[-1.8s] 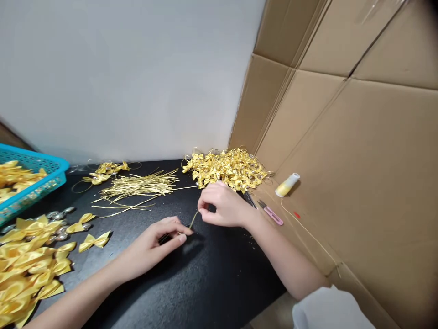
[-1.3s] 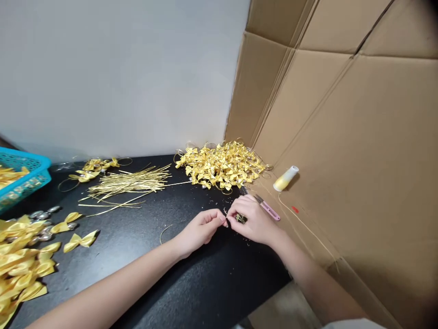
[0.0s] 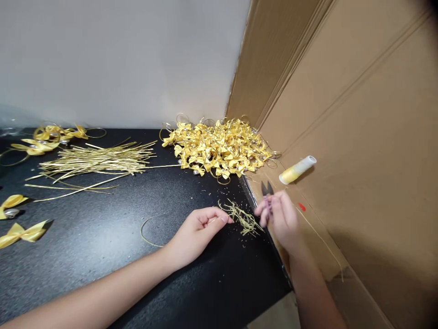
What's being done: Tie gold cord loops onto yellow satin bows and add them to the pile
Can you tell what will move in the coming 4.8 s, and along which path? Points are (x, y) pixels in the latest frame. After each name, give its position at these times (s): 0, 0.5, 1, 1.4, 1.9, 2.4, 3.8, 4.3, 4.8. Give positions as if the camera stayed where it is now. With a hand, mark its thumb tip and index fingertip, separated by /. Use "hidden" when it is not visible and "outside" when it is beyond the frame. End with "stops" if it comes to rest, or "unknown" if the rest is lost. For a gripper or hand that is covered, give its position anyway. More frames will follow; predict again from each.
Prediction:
gold cord: (152, 243) (158, 243) (159, 244) (159, 244) (158, 247) (148, 254) (159, 263) (161, 266) (148, 281)
pink thread snips: (269, 201) (241, 214) (241, 216) (247, 214) (266, 196) (263, 203) stops
yellow satin bow: (23, 233) (23, 233) (23, 233) (23, 233) (23, 233) (23, 233) (41, 233) (45, 220) (137, 218)
left hand: (230, 217)/(232, 227) (227, 212)/(231, 219) (230, 213)/(233, 221) (230, 213)/(233, 222) (230, 216)/(235, 225) outside (40, 240)/(56, 238) (46, 228)/(50, 242) (129, 213)/(139, 217)
right hand: (270, 197)/(264, 206) (245, 212)/(240, 221) (243, 213)/(241, 224) (247, 211)/(244, 221) (262, 197)/(263, 195) (173, 258)/(166, 277) (184, 197)/(193, 194) (178, 208)/(188, 225) (155, 224)/(164, 242)

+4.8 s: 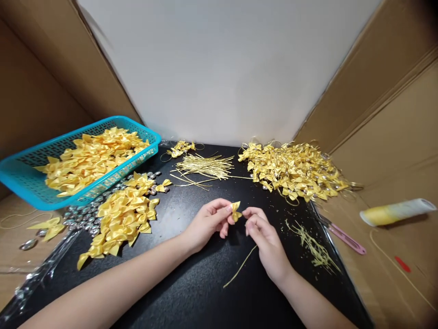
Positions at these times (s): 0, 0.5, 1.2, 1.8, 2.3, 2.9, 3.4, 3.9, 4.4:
yellow satin bow: (235, 211) (239, 219) (235, 224) (235, 227) stops
left hand: (232, 206)/(230, 210) (232, 210)/(236, 220) (235, 229)/(232, 225) (230, 237)/(237, 218) (232, 236)/(238, 220) (232, 235)/(238, 219) (233, 241)/(238, 225) (233, 242)/(238, 224) (230, 239)/(236, 221)
right hand: (250, 220)/(250, 236) (243, 222)/(240, 235) (248, 229)/(246, 240) (241, 236)/(243, 249) stops

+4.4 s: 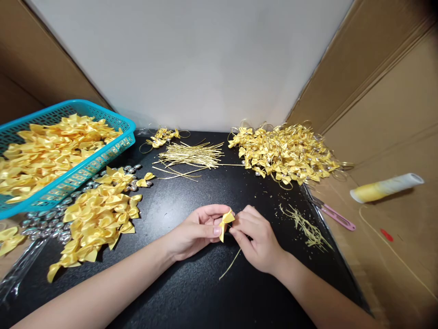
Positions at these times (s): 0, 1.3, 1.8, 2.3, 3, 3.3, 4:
gold cord: (235, 259) (235, 259) (236, 256) (239, 251) (256, 208) (293, 202) (233, 218)
yellow satin bow: (226, 222) (228, 224) (229, 221) (230, 218) (225, 220) (222, 216) (208, 209)
left hand: (221, 233)/(227, 212) (228, 233)/(232, 213) (229, 228)/(233, 212) (230, 222)/(234, 210) (226, 226)/(234, 215) (219, 221)/(229, 212) (149, 192)/(152, 190)
right hand: (233, 228)/(233, 242) (232, 225)/(228, 237) (234, 220)/(229, 225) (239, 215)/(235, 212) (305, 196)/(301, 201) (412, 178)/(432, 188) (251, 220)/(248, 213)

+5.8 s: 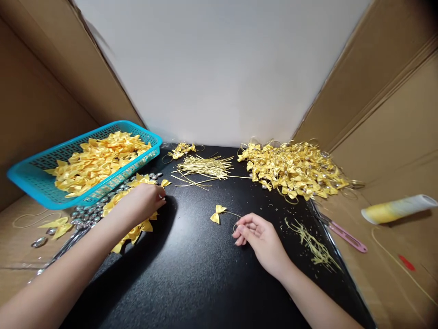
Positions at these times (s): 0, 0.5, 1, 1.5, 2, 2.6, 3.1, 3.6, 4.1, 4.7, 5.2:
gold cord: (235, 217) (235, 217) (239, 227) hidden hidden (208, 185) (205, 189) (223, 194) (240, 205) (252, 215) (231, 224)
yellow satin bow: (218, 214) (218, 214) (218, 214) (218, 214) (218, 214) (218, 212) (217, 218) (212, 222) (227, 219) (226, 205) (231, 211)
small silver bell: hidden (200, 215) (237, 213) (238, 223) (235, 223) (233, 223) (216, 226) (207, 231) (227, 227) (221, 212) (227, 218)
left hand: (164, 201)/(164, 203) (195, 204)/(194, 204) (239, 216)/(234, 214) (240, 224)/(236, 222) (241, 223)/(243, 225) (193, 162)/(184, 166) (186, 156)/(180, 158) (222, 178)/(226, 161) (223, 221)/(223, 223) (222, 207)/(219, 210) (229, 213)/(227, 213)
right hand: (238, 223)/(239, 229) (236, 223)/(238, 229) (238, 222)/(239, 229) (238, 223)/(240, 229) (234, 229)/(234, 222) (232, 227)/(230, 221) (233, 222)/(232, 208) (229, 170)/(226, 167) (266, 165)/(264, 160) (289, 199)/(287, 200) (236, 218)/(248, 237)

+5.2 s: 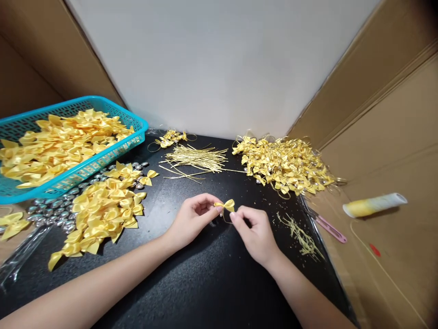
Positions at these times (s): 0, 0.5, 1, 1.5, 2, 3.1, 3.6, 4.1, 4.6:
yellow satin bow: (225, 206) (226, 210) (226, 211) (225, 211) (226, 212) (224, 211) (225, 214) stops
left hand: (225, 209)/(222, 208) (225, 214)/(219, 215) (224, 215)/(220, 217) (222, 217)/(219, 220) (222, 218)/(218, 221) (222, 216)/(219, 217) (221, 219)/(221, 220) (221, 219)/(220, 222) (221, 222)/(221, 226)
right hand: (232, 214)/(243, 233) (229, 217)/(241, 233) (228, 218)/(242, 234) (227, 219)/(237, 236) (227, 222)/(233, 239) (229, 220)/(230, 235) (227, 219)/(228, 234) (226, 221)/(230, 236) (225, 219)/(226, 232)

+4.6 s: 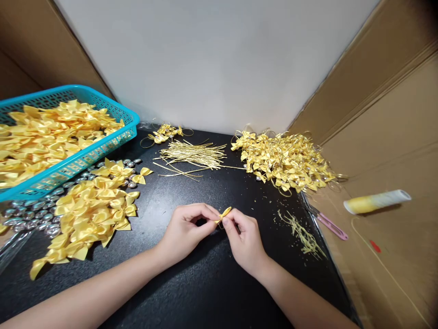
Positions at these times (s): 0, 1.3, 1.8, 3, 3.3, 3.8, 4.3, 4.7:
gold cord: hidden (229, 235) (224, 223) (234, 170) (233, 169) (241, 178) (241, 182) (244, 185)
yellow satin bow: (224, 215) (222, 215) (215, 206) (210, 193) (203, 189) (211, 201) (210, 207) (211, 218)
small silver bell: hidden hidden (215, 218) (203, 187) (197, 184) (205, 203) hidden hidden
left hand: (220, 222)/(220, 227) (217, 219)/(222, 225) (210, 206)/(213, 210) (206, 190)/(205, 192) (202, 188)/(193, 189) (207, 199)/(210, 200) (216, 219)/(211, 205) (218, 227)/(207, 218)
right hand: (225, 219)/(226, 233) (227, 211)/(223, 217) (217, 199)/(214, 203) (308, 106)/(307, 112) (301, 113)/(299, 122) (320, 103)/(320, 115) (301, 119)/(306, 119) (291, 134)/(297, 129)

